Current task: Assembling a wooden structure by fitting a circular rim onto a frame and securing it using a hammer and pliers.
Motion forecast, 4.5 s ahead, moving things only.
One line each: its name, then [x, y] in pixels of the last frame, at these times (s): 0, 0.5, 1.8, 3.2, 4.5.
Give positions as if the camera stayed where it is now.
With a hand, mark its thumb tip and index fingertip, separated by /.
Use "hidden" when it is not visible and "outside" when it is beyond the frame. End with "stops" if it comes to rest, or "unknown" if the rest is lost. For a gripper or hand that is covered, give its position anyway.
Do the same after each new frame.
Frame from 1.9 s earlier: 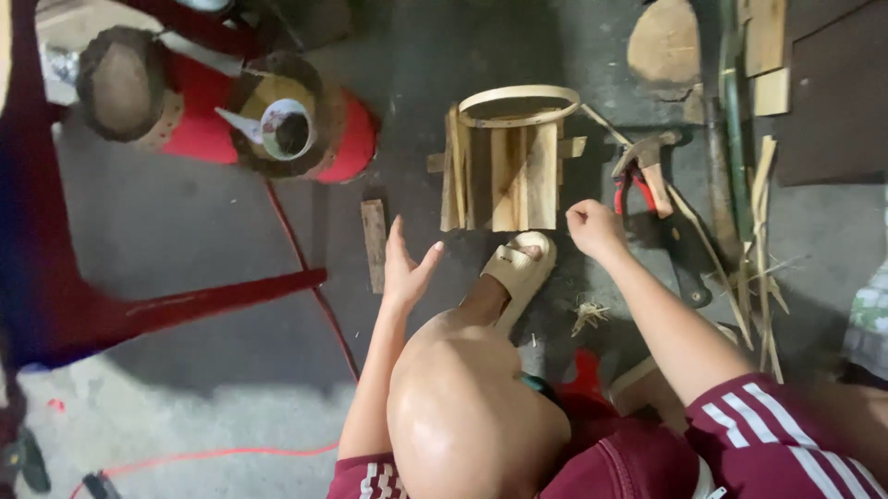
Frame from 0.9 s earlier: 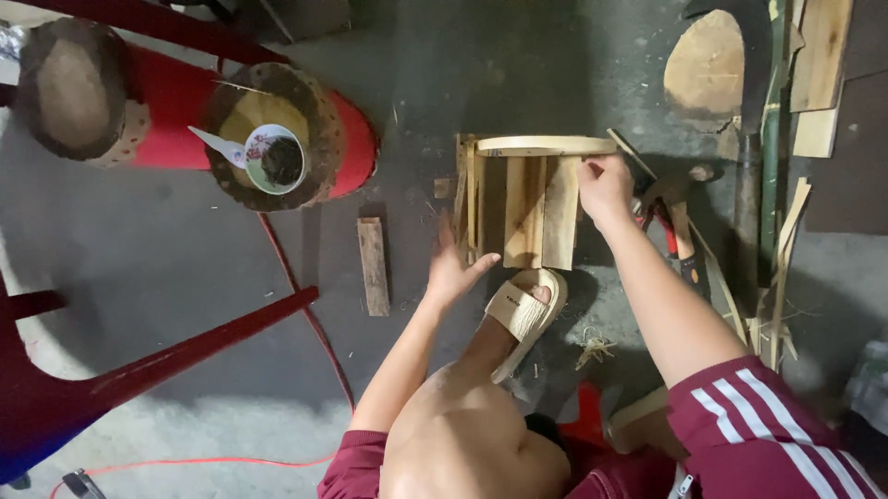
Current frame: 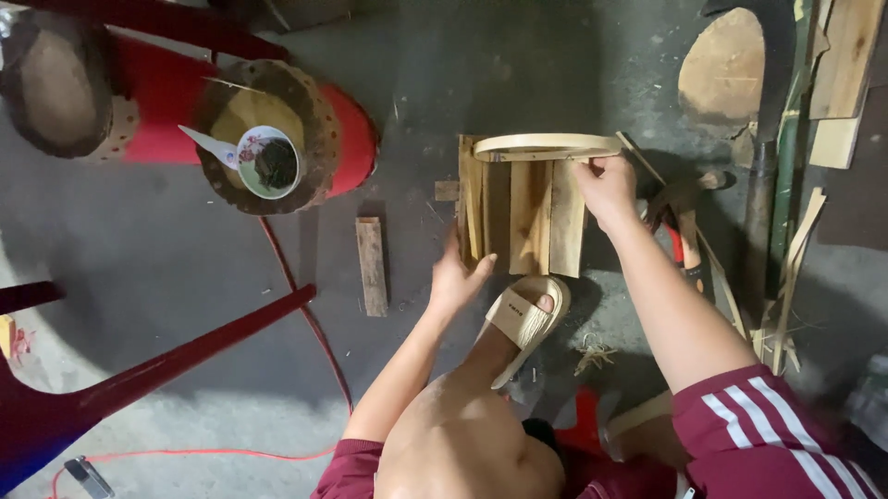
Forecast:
left hand: [493, 258]/[457, 221] [481, 251]/[459, 238] [481, 269]/[474, 260] [487, 260]/[462, 240] [504, 261]/[464, 217]
right hand: [580, 164]/[579, 164] [585, 160]/[584, 144] [560, 161]/[580, 143] [586, 179]/[595, 171] [578, 198]/[585, 192]

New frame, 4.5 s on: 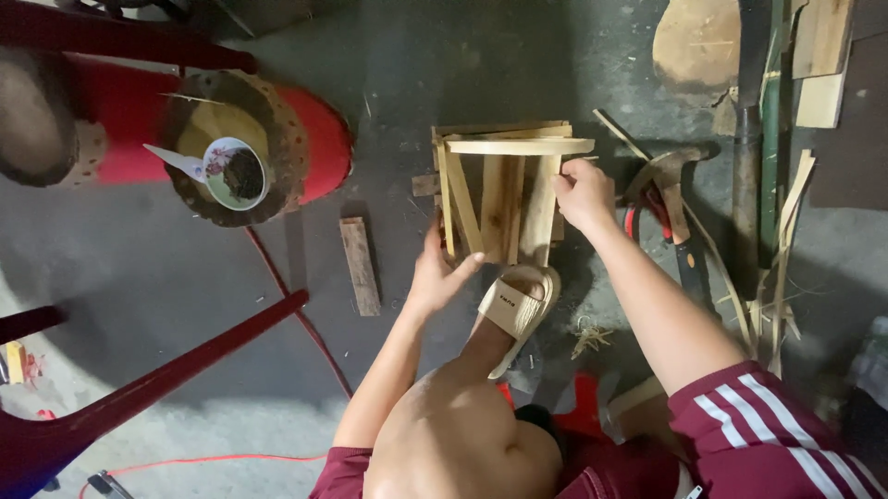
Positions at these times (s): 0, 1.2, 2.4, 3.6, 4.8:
left hand: [481, 252]/[439, 211] [481, 259]/[457, 230] [462, 252]/[449, 237] [469, 260]/[447, 238] [469, 258]/[431, 231]
right hand: [556, 181]/[564, 174] [540, 176]/[545, 169] [468, 258]/[490, 240] [453, 268]/[439, 244] [546, 134]/[543, 129]

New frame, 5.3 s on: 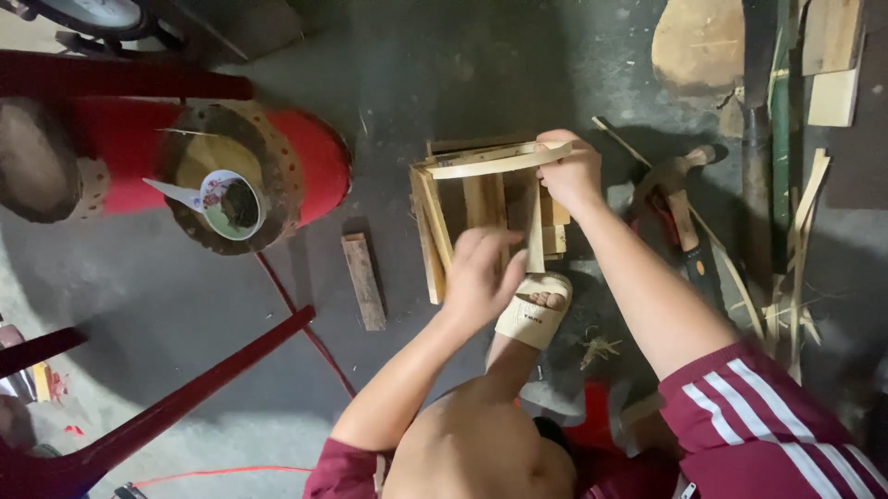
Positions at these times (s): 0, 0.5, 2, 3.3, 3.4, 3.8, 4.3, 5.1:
wooden slat frame with circular rim: [483, 205] [483, 206] [480, 199] [495, 210] [490, 212] [501, 211] stops
claw hammer: [680, 211] [680, 211] [672, 205] [634, 236] [605, 233] [554, 208] stops
left hand: [525, 255]/[513, 232] [535, 210]/[523, 202] [530, 204]/[525, 189] [546, 210]/[529, 173] [537, 197]/[526, 175] [533, 212]/[536, 196] [541, 221]/[544, 215] [536, 221]/[539, 201]
right hand: [540, 148]/[539, 141] [539, 154]/[538, 147] [674, 227]/[686, 219] [632, 247]/[636, 234] [604, 250]/[607, 241] [561, 221]/[565, 206] [563, 221]/[567, 206] [570, 220]/[571, 207]

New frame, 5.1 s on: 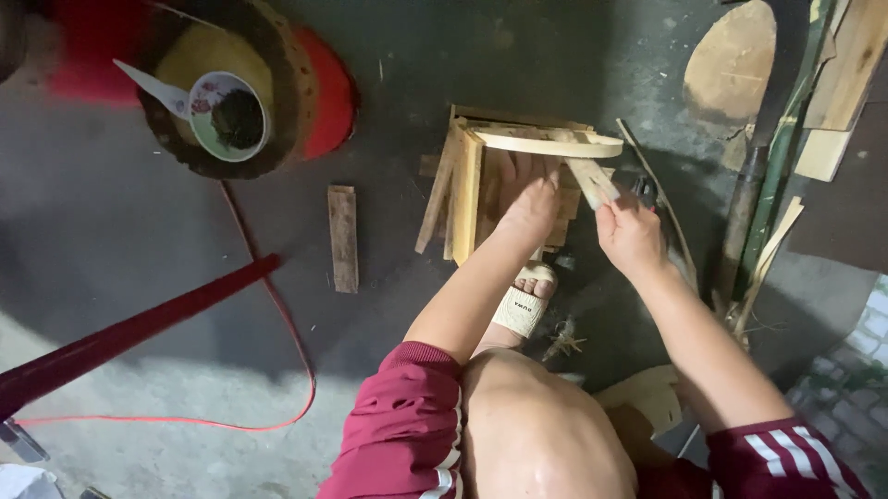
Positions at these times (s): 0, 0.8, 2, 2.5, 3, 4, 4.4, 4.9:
claw hammer: [594, 184] [592, 187] [584, 181] [599, 195] [586, 174] [627, 231] [692, 224] [728, 228]
left hand: [542, 200]/[549, 180] [547, 207]/[554, 185] [555, 192]/[562, 192] [548, 198]/[554, 182] [553, 203]/[562, 187] [546, 216]/[553, 194] [589, 231]/[569, 187] [509, 224]/[437, 167]
right hand: [596, 202]/[600, 190] [596, 201]/[601, 181] [589, 199]/[597, 182] [599, 208]/[609, 189] [592, 195]/[599, 178] [632, 241]/[642, 223] [684, 241]/[700, 234] [584, 184]/[594, 177]

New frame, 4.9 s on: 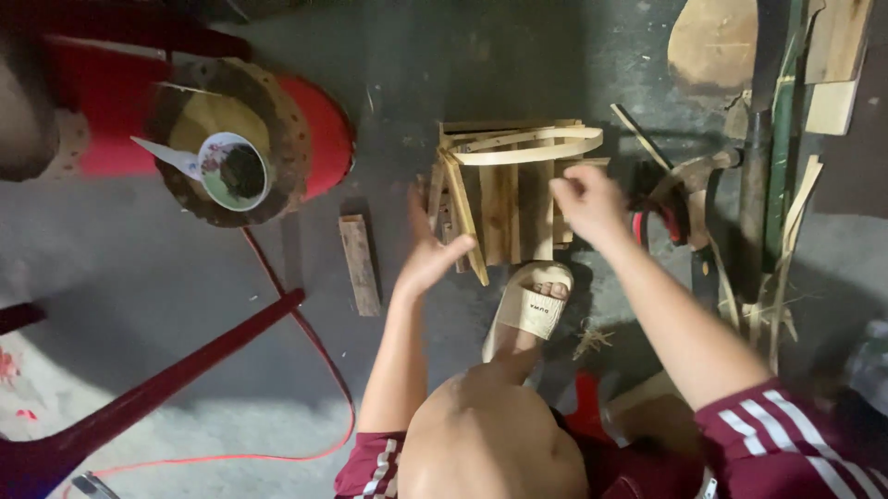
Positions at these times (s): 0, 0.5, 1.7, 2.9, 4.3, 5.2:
wooden slat frame with circular rim: [508, 194] [494, 195] [539, 235] [544, 239] [543, 242] [538, 243]
left hand: [477, 233]/[411, 188] [456, 226]/[422, 194] [459, 262]/[458, 221] [480, 233]/[491, 196] [467, 231]/[479, 193] [494, 266]/[449, 210]
right hand: [560, 185]/[570, 176] [546, 195]/[550, 184] [582, 198]/[593, 187] [568, 193]/[549, 163] [579, 209]/[573, 161] [577, 214]/[574, 168]

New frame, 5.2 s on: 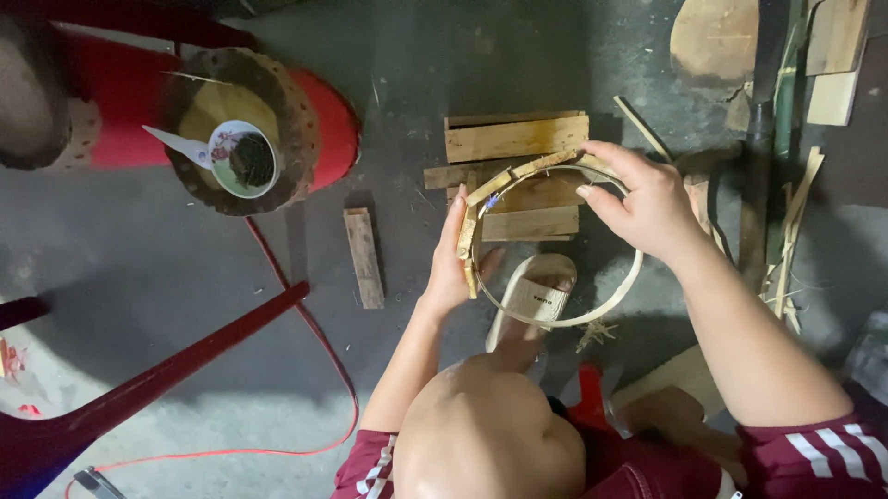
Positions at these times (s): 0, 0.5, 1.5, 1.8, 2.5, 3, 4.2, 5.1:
wooden slat frame with circular rim: [547, 227] [547, 216] [576, 282] [563, 274] [553, 218] [536, 198] [601, 182] [595, 177]
left hand: [503, 252]/[459, 194] [495, 245]/[457, 193] [477, 326]/[448, 247] [503, 319]/[464, 252] [494, 233]/[460, 189] [483, 222]/[446, 189] [533, 191]/[536, 149] [511, 170]/[521, 135]
right hand: [587, 195]/[584, 149] [612, 173]/[592, 134] [690, 231]/[664, 165] [657, 226]/[632, 173] [613, 180]/[623, 127] [615, 156]/[613, 127] [663, 136]/[666, 100] [666, 131]/[662, 92]

